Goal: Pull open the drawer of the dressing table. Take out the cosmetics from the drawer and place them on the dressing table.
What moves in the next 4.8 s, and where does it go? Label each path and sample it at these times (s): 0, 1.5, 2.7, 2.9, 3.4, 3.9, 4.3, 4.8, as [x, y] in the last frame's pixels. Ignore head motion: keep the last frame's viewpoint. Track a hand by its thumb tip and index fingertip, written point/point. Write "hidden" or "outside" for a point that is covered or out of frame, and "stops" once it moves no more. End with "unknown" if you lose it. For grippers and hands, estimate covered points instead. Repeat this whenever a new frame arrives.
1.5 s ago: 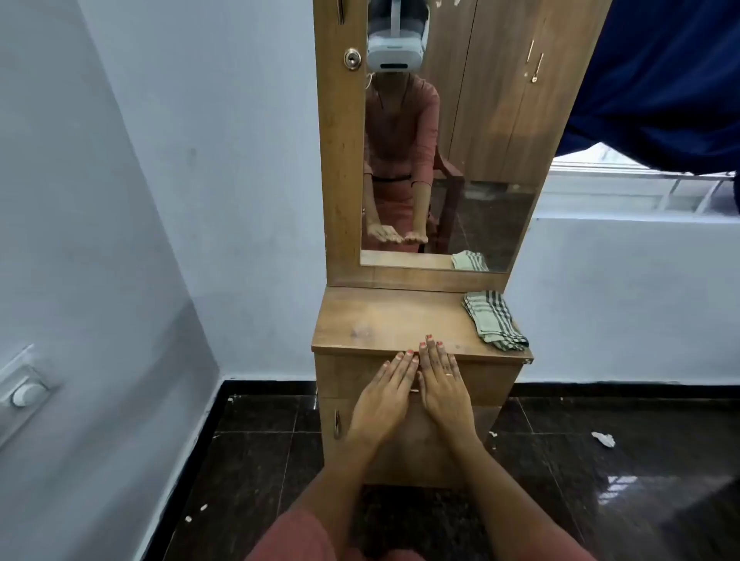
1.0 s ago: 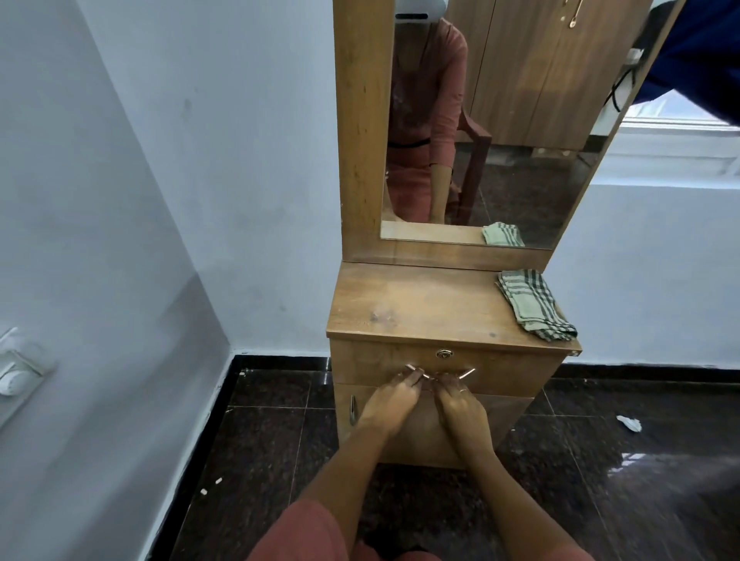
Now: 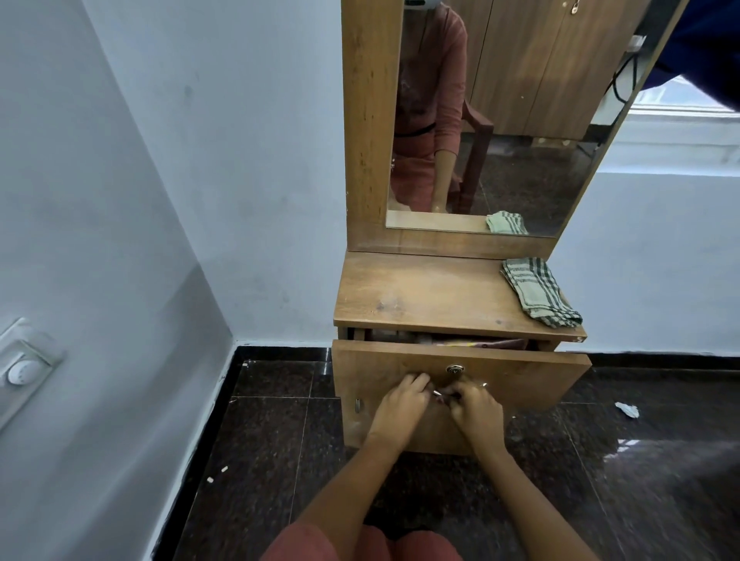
wooden drawer with metal handle: [457, 368] [465, 464] [461, 451] stops
pink Vaseline lotion tube: hidden [502, 488] [488, 485] [489, 486] [490, 407] [451, 274] [446, 264] [453, 267]
left hand: [421, 436]/[429, 420] outside [437, 494]/[442, 457] [439, 491]/[444, 452] [426, 394]/[420, 382] [409, 261]/[401, 273] [410, 254]/[406, 261] [409, 282]/[410, 272]
right hand: [448, 393]/[445, 388] outside/[453, 558] [544, 504]/[527, 473] [541, 503]/[526, 476] [534, 400]/[551, 370] [481, 286]/[490, 268] [480, 280]/[482, 263] [487, 296]/[485, 285]

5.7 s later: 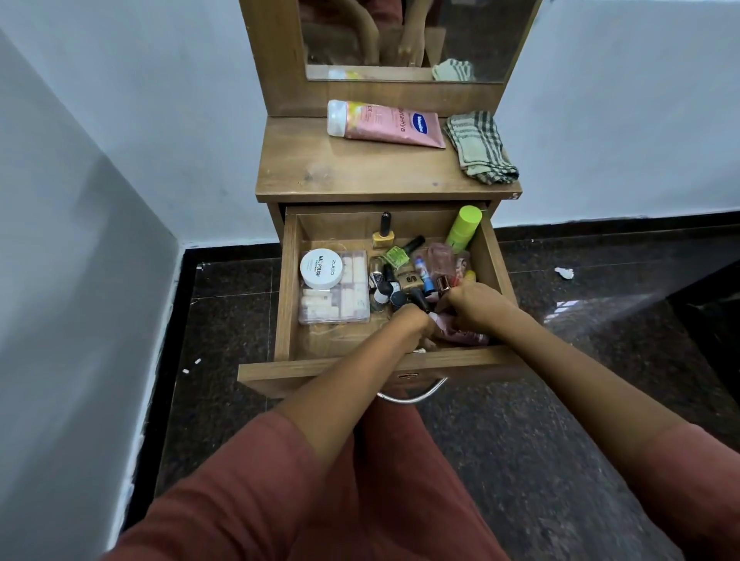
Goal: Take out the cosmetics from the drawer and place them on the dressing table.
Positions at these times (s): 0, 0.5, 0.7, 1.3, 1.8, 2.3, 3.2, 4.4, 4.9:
pink bottle with white cap: [458, 332] [444, 321] [440, 308] [384, 196] [305, 85] [305, 93] stops
silver nail polish with black cap: [383, 293] [383, 293] [383, 293] [383, 293] [383, 293] [383, 293] [383, 293] [375, 265] [384, 155]
rose-gold nail polish with black cap: [398, 302] [398, 302] [398, 302] [398, 302] [398, 302] [398, 302] [398, 302] [400, 268] [408, 155]
left hand: [442, 339]/[434, 332] [423, 344]/[435, 336] [425, 337]/[433, 325] [378, 207]/[370, 186] [303, 91]/[297, 78] [302, 96]/[296, 87] [335, 189]/[346, 176] [373, 260]/[374, 236] [384, 152]/[381, 133]
right hand: [449, 313]/[433, 304] [442, 322]/[435, 310] [440, 313]/[435, 291] [388, 200]/[390, 165] [308, 94]/[306, 81] [311, 95]/[312, 89] [359, 166]/[353, 156] [402, 274]/[398, 252] [405, 156]/[411, 135]

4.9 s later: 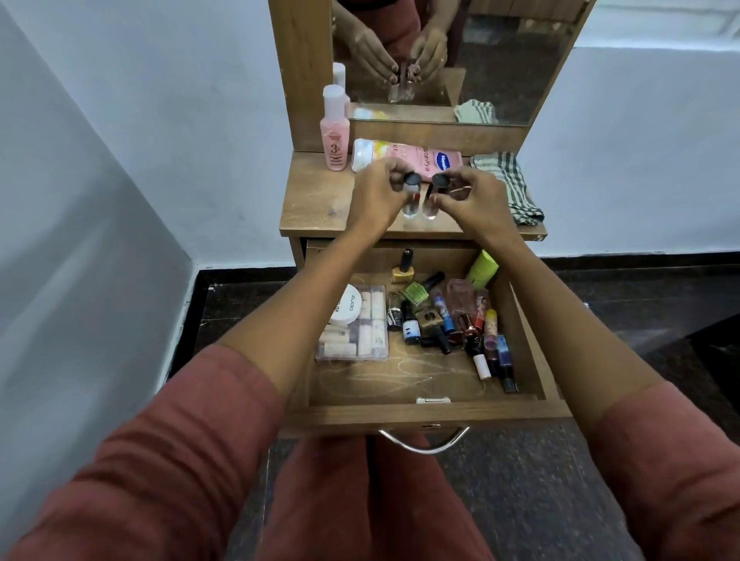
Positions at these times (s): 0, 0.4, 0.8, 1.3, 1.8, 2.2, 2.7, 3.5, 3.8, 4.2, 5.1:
silver nail polish with black cap: [410, 196] [425, 176] stops
rose-gold nail polish with black cap: [435, 197] [443, 178] stops
gold glitter nail polish with black cap: [394, 312] [394, 312] [394, 312] [394, 312] [394, 312] [397, 316] [395, 307] [391, 291] [394, 250] [400, 172] [405, 171]
black nail polish with pale blue label: [410, 325] [410, 325] [410, 325] [410, 325] [410, 325] [410, 329] [410, 328] [411, 319] [412, 288] [409, 211] [400, 193]
left hand: [411, 193]/[408, 174] [425, 172]/[427, 158] [419, 178]/[422, 158] [406, 227]/[417, 218] [392, 331]/[396, 306] [396, 327]/[397, 292] [400, 325]/[398, 292] [395, 296]/[392, 279] [397, 249]/[394, 232] [403, 173]/[403, 164] [370, 190]/[388, 179]
right hand: [433, 198]/[438, 177] [443, 175]/[448, 155] [438, 182]/[446, 155] [443, 220]/[446, 207] [418, 317]/[414, 313] [412, 313]/[410, 306] [407, 311]/[409, 304] [404, 305]/[408, 296] [410, 276]/[412, 261] [411, 194]/[414, 179] [400, 194]/[410, 183]

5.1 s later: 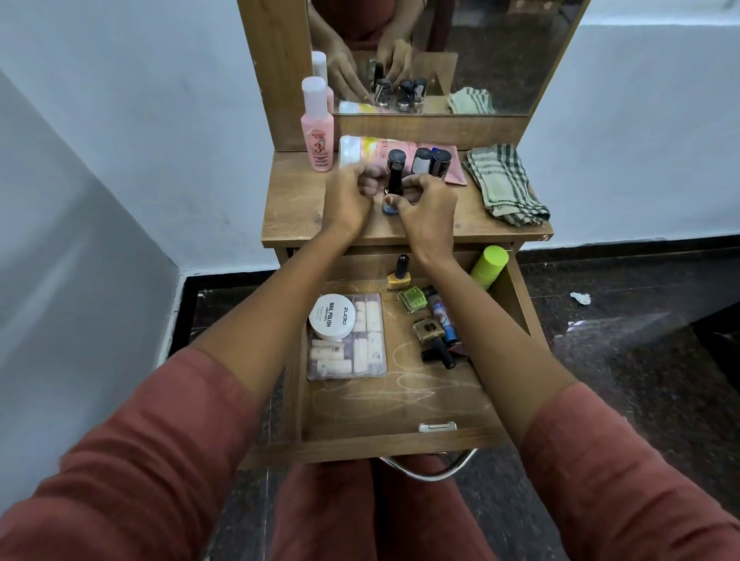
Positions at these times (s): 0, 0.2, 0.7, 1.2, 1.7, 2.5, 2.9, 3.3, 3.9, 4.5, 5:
black nail polish with pale blue label: [392, 194] [380, 192] [377, 174] stops
dark maroon nail polish with black cap: [435, 354] [435, 354] [435, 354] [435, 354] [435, 354] [436, 353] [439, 352] [432, 309] [342, 177] stops
dark nail polish with white cap: [483, 370] [483, 370] [483, 370] [483, 370] [483, 370] [482, 363] [486, 353] [465, 306] [363, 180] stops
left hand: [359, 192]/[378, 178] [383, 207]/[377, 184] [380, 186]/[369, 171] [362, 191]/[369, 179] [414, 340]/[418, 340] [429, 361]/[422, 354] [434, 347]/[434, 338] [425, 295]/[426, 283] [339, 154]/[340, 142] [337, 159]/[339, 143] [387, 233]/[398, 224]
right hand: [392, 196]/[403, 183] [398, 203]/[397, 188] [422, 200]/[421, 193] [444, 228]/[440, 220] [490, 328]/[476, 327] [487, 368]/[505, 343] [484, 350]/[493, 352] [469, 296]/[467, 284] [366, 162]/[361, 146] [361, 150]/[359, 131] [423, 216]/[415, 211]

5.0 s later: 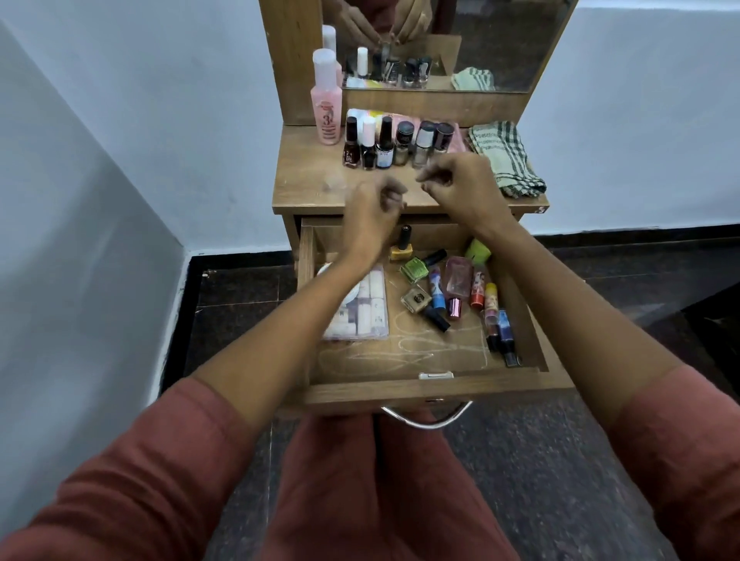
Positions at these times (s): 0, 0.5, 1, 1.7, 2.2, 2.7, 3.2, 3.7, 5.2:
slim peach vial with black cap: [491, 332] [491, 332] hidden hidden [486, 306] [464, 169] [461, 142] [456, 148] [455, 147]
small blue spray bottle: [506, 335] [506, 335] hidden hidden [507, 317] [492, 180] [479, 147] [477, 142] [483, 139]
left hand: [391, 200]/[402, 191] [461, 321]/[474, 318] [479, 333]/[493, 331] [470, 326]/[485, 327] [475, 304]/[487, 285] [470, 159]/[465, 149] [473, 124]/[473, 117] [461, 130]/[461, 118] [472, 285]/[480, 265]
right hand: [426, 182]/[418, 178] [512, 322]/[514, 309] [504, 327]/[502, 319] [503, 324]/[502, 319] [524, 292]/[524, 286] [500, 156]/[506, 146] [493, 121]/[490, 112] [488, 122]/[483, 100] [496, 297]/[493, 298]

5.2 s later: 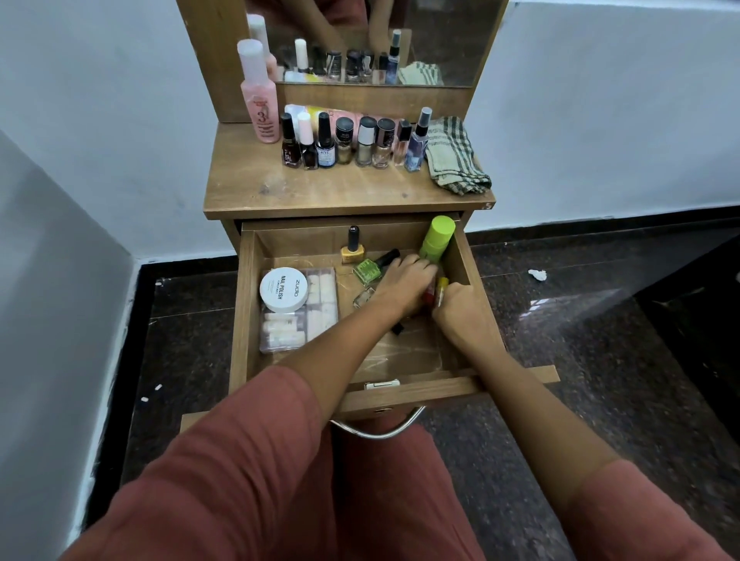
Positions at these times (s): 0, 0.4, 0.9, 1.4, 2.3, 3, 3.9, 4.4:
red lip balm tube: [429, 294] [429, 294] [429, 301] [429, 309] [392, 160] [404, 156] stops
yellow lip balm tube: [441, 293] [440, 293] [447, 291] [438, 251] [419, 161] stops
left hand: [425, 286]/[433, 265] [428, 269]/[426, 264] [426, 276]/[429, 275] [429, 280]/[424, 274] [393, 143]/[396, 129] [394, 146]/[402, 129] [376, 313]/[387, 310] [372, 323]/[384, 322]
right hand: [448, 297]/[447, 298] [448, 300]/[449, 298] [452, 303]/[450, 304] [453, 308]/[451, 303] [432, 148]/[429, 136] [423, 143]/[432, 117] [403, 293]/[406, 295] [397, 271]/[394, 266]

